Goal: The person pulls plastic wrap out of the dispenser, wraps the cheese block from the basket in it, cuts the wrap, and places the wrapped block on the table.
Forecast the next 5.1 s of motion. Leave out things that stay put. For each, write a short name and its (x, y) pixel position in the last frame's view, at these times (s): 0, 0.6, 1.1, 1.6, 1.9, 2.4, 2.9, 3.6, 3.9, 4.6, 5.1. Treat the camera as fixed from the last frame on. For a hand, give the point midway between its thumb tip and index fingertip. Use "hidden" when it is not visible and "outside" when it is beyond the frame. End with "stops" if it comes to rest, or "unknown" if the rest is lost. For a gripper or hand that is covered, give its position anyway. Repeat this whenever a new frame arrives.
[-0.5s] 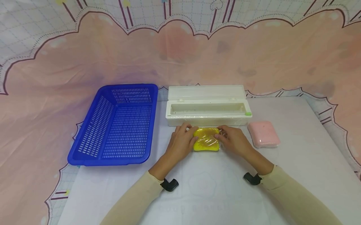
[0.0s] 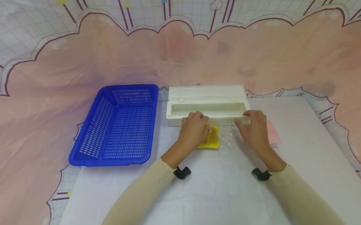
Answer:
clear plastic wrap sheet: (215, 136) (215, 136) (215, 136) (215, 136) (215, 136) (215, 136) (215, 136) (215, 136) (215, 136) (215, 136) (207, 135)
green slide cutter: (248, 114) (248, 114) hidden hidden hidden hidden hidden hidden hidden (170, 115) (170, 115)
left hand: (206, 122) (236, 112) (239, 112) (233, 110) (228, 111) (231, 113) (224, 113) (182, 109) (171, 110) (188, 124) (195, 140)
right hand: (235, 118) (239, 114) (240, 114) (239, 115) (240, 115) (239, 115) (239, 114) (239, 114) (239, 114) (239, 113) (212, 135)

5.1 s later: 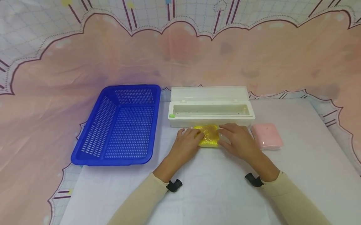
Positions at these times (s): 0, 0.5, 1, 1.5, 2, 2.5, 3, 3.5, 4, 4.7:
yellow cheese block: (208, 136) (207, 150) (207, 151) (208, 152) (206, 151) stops
clear plastic wrap sheet: (209, 136) (207, 151) (206, 153) (206, 155) (205, 155) (205, 151) (205, 150) (206, 148) stops
left hand: (197, 142) (198, 148) (194, 151) (196, 147) (192, 145) (193, 163) (199, 168) (201, 157) (196, 155) (196, 158)
right hand: (214, 136) (211, 152) (212, 151) (210, 150) (209, 148) (211, 155) (206, 169) (204, 157) (205, 155) (204, 158)

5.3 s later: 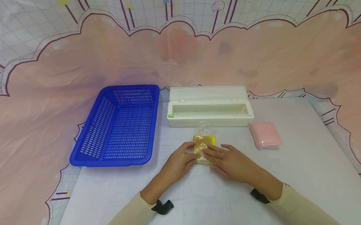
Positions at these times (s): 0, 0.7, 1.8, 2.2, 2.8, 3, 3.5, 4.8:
clear plastic wrap sheet: (204, 146) (205, 146) (203, 149) (203, 151) (200, 152) (200, 152) (201, 150) (202, 146)
left hand: (194, 158) (202, 161) (188, 152) (193, 153) (191, 146) (188, 145) (188, 156) (195, 150)
right hand: (204, 161) (209, 144) (213, 149) (209, 148) (205, 154) (204, 155) (198, 170) (202, 156)

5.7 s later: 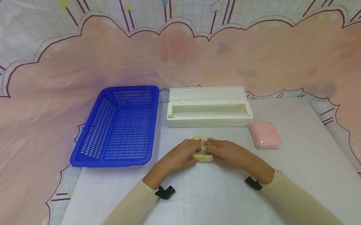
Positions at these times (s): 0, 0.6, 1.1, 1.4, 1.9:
yellow cheese block: (203, 149) (205, 163) (212, 158) (219, 153) hidden
clear plastic wrap sheet: (203, 149) (205, 163) (212, 158) (219, 153) hidden
left hand: (195, 156) (197, 158) (198, 154) (206, 149) unknown
right hand: (206, 156) (208, 155) (215, 152) (223, 148) unknown

